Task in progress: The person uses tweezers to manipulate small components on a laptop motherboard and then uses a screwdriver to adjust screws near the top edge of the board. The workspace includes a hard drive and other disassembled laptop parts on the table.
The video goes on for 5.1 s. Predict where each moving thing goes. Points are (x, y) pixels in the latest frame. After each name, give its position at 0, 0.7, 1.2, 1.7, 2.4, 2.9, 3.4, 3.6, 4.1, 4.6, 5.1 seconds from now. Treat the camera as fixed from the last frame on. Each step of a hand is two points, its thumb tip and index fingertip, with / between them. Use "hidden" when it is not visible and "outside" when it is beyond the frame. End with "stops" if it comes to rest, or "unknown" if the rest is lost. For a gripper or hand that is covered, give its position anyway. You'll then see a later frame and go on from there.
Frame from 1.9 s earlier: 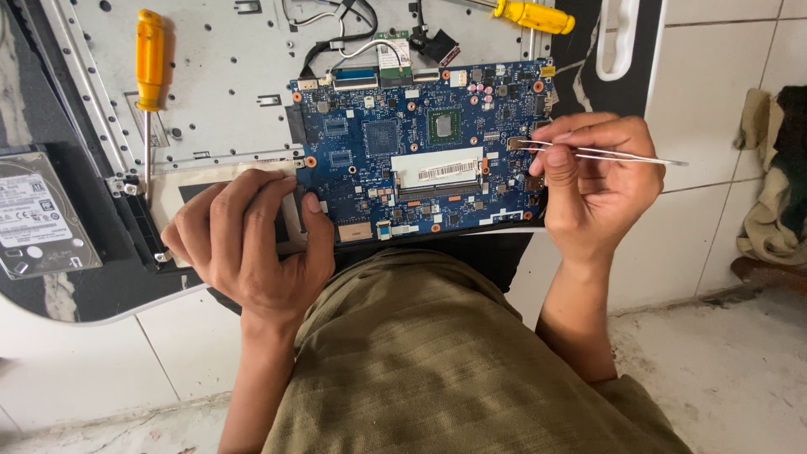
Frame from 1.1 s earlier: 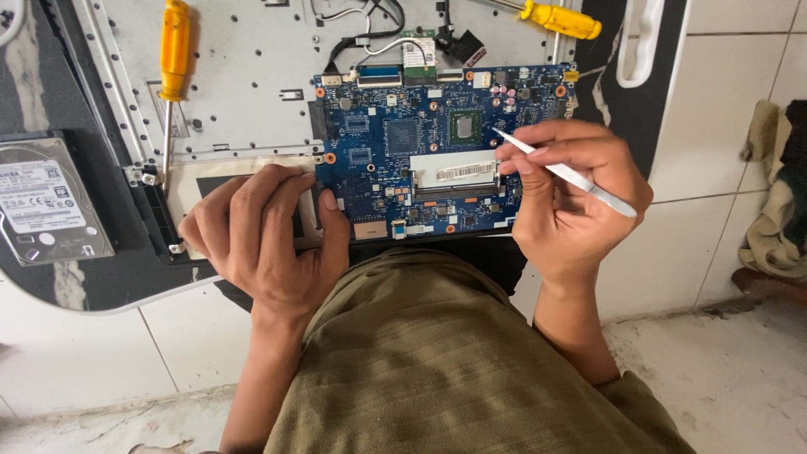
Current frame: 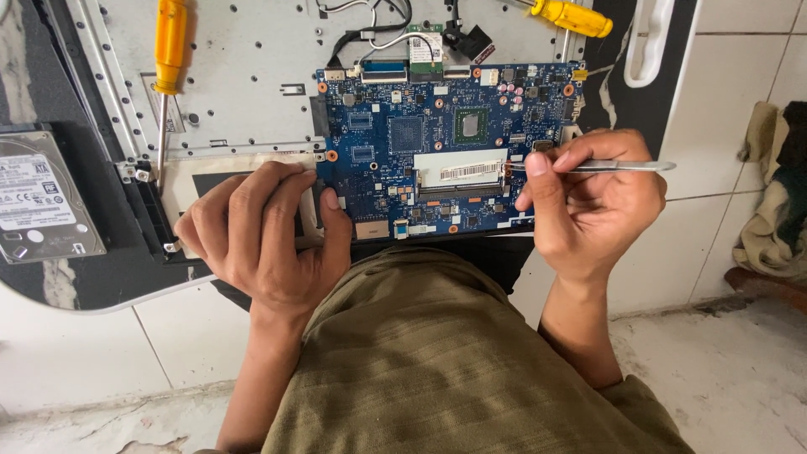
metal tweezers: (593, 165) (592, 170) (589, 178) (599, 174) (595, 176) (595, 172) (585, 172) (571, 176) (581, 164) stops
left hand: (321, 188)/(313, 176) (318, 189)/(312, 179) (320, 188)/(312, 177) (321, 189)/(312, 178) (424, 198)/(408, 182) (453, 201)/(432, 189) (453, 210)/(434, 189) (452, 209)/(428, 180) (451, 214)/(441, 184) (447, 212)/(439, 181) (434, 210)/(402, 165)
right hand: (535, 152)/(561, 166) (539, 156)/(564, 167) (541, 154)/(559, 177) (549, 157)/(574, 168) (567, 174)/(575, 168) (564, 164)/(572, 164) (547, 165)/(556, 162) (523, 170)/(535, 161) (538, 154)/(550, 155) (520, 160)/(543, 157) (520, 160)/(531, 151)

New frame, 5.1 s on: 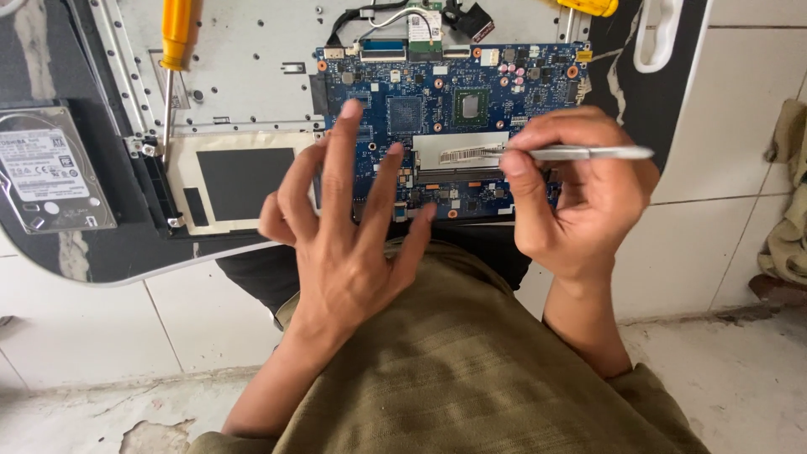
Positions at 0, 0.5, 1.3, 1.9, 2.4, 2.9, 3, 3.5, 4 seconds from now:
metal tweezers: (567, 153) (501, 86) (498, 65) (486, 79) (497, 77) (491, 84) (486, 91) (483, 101) (480, 113)
left hand: (429, 200)/(398, 154) (345, 186)/(313, 153) (351, 185)/(314, 152) stops
right hand: (512, 149)/(524, 140) (458, 100)/(474, 105) (485, 86)/(479, 99) (470, 95)/(466, 108) (481, 92)/(476, 111) (483, 101)/(469, 120) (473, 100)/(466, 124) (483, 105)/(465, 129) (504, 119)/(467, 132)

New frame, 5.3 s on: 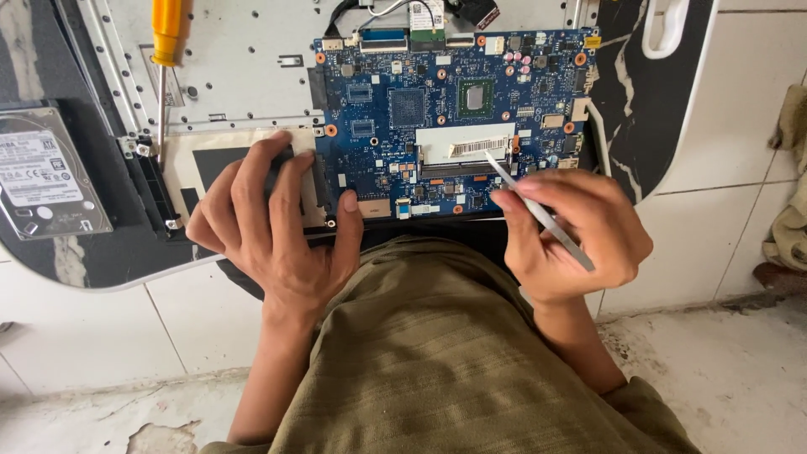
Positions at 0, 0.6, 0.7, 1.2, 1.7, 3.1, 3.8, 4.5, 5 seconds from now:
metal tweezers: (540, 211) (546, 220) (525, 234) (471, 230) (471, 232) (477, 241) (472, 239) (473, 239) (482, 238)
left hand: (345, 189)/(308, 160) (474, 218)/(440, 154) (465, 205)/(431, 157) (423, 195)/(401, 158) (422, 198)/(400, 160) (430, 125)/(434, 160) (441, 132)/(436, 164) (396, 156)/(427, 155) (363, 190)/(356, 175)
right hand: (497, 193)/(528, 181) (498, 198)/(539, 195) (482, 213)/(519, 201) (449, 189)/(465, 207) (454, 187)/(465, 203) (454, 196)/(467, 211) (456, 193)/(463, 218) (455, 192)/(467, 218) (463, 193)/(477, 221)

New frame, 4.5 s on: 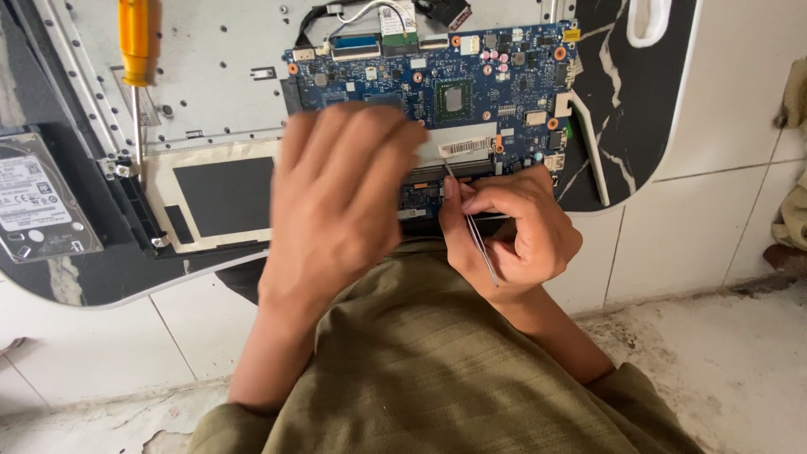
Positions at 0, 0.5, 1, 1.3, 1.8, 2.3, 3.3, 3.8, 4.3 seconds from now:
metal tweezers: (470, 224) (480, 224) (467, 221) (466, 221) (503, 234) (531, 220) (615, 198) (642, 201) (650, 205)
left hand: (385, 141)/(417, 140) (354, 180)/(347, 165) (357, 184)/(345, 170) (359, 186)/(350, 170) (463, 231)/(434, 150) (470, 223)/(435, 146) (382, 229)/(292, 156) (367, 239)/(282, 159) (372, 227)/(293, 159)
right hand: (450, 177)/(464, 203) (459, 178)/(474, 206) (451, 174)/(467, 203) (447, 176)/(461, 203) (479, 182)/(495, 204) (512, 174)/(533, 199) (579, 172)/(594, 174) (613, 195)/(624, 181) (640, 200)/(612, 180)

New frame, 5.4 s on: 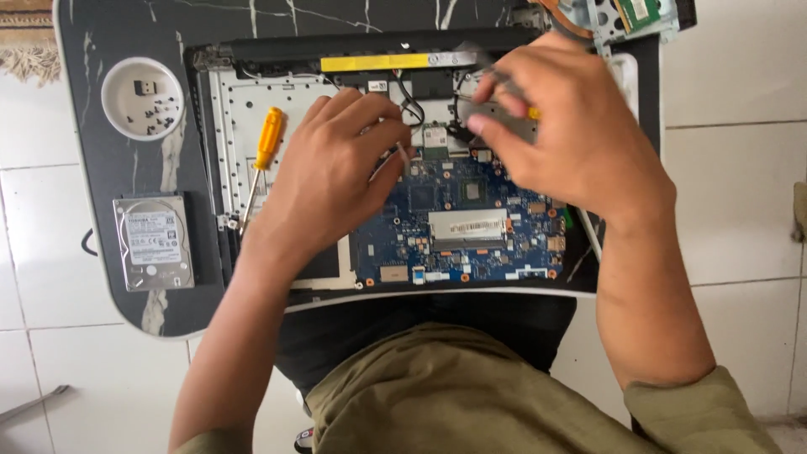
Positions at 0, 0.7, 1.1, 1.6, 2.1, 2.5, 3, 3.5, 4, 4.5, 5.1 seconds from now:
metal tweezers: (496, 76) (453, 109) (474, 107) (490, 118) (498, 108) (493, 115) (527, 72) (465, 105) (399, 109) (335, 114) hidden
yellow-handled screwdriver: (260, 166) (260, 166) (260, 166) (260, 166) (260, 166) (260, 166) (260, 166) (260, 166) (260, 166) (366, 134) (507, 55)
left hand: (403, 148)/(404, 144) (425, 188)/(394, 149) (401, 143)/(385, 152) (374, 143)/(411, 138) (388, 141)/(429, 123) (423, 124)/(417, 126) (437, 150)/(424, 120) (457, 120)/(453, 64) (250, 31)/(233, 76) (369, 133)/(354, 160) (423, 178)/(393, 157)
right hand: (472, 121)/(491, 114) (487, 118)/(465, 113) (448, 143)/(453, 95) (469, 140)/(517, 140) (473, 128)/(496, 115) (506, 110)/(494, 108) (475, 122)/(499, 97) (486, 86)/(467, 81) (496, 77)/(486, 69) (453, 127)/(431, 112) (466, 74)/(459, 84)

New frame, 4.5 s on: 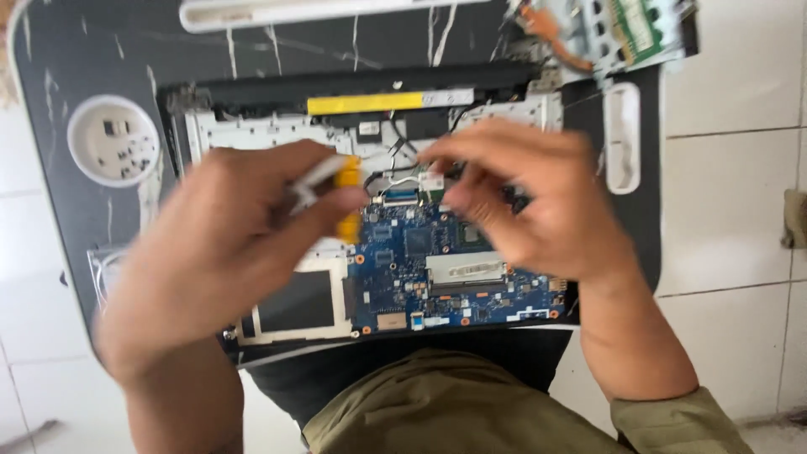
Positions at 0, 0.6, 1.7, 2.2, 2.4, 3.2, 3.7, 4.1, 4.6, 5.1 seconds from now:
yellow-handled screwdriver: (349, 208) (501, 129) (491, 129) (461, 149) (456, 153) (437, 160) (446, 154) stops
left hand: (354, 201)/(338, 226) (413, 221)/(381, 199) (420, 202)/(394, 196) (420, 202)/(396, 184) (419, 201)/(398, 176) (427, 204)/(408, 167) (427, 203)/(409, 168) (426, 204)/(412, 166) (428, 203)/(419, 161) (423, 202)/(421, 159)
right hand: (444, 192)/(419, 167) (456, 137)/(448, 143) (465, 128)/(488, 100) (441, 147)/(446, 123) (436, 135)/(442, 133) (448, 148)/(419, 135) (442, 131)/(431, 117) (458, 121)/(447, 111) (462, 142)/(439, 116) (468, 121)/(449, 102)

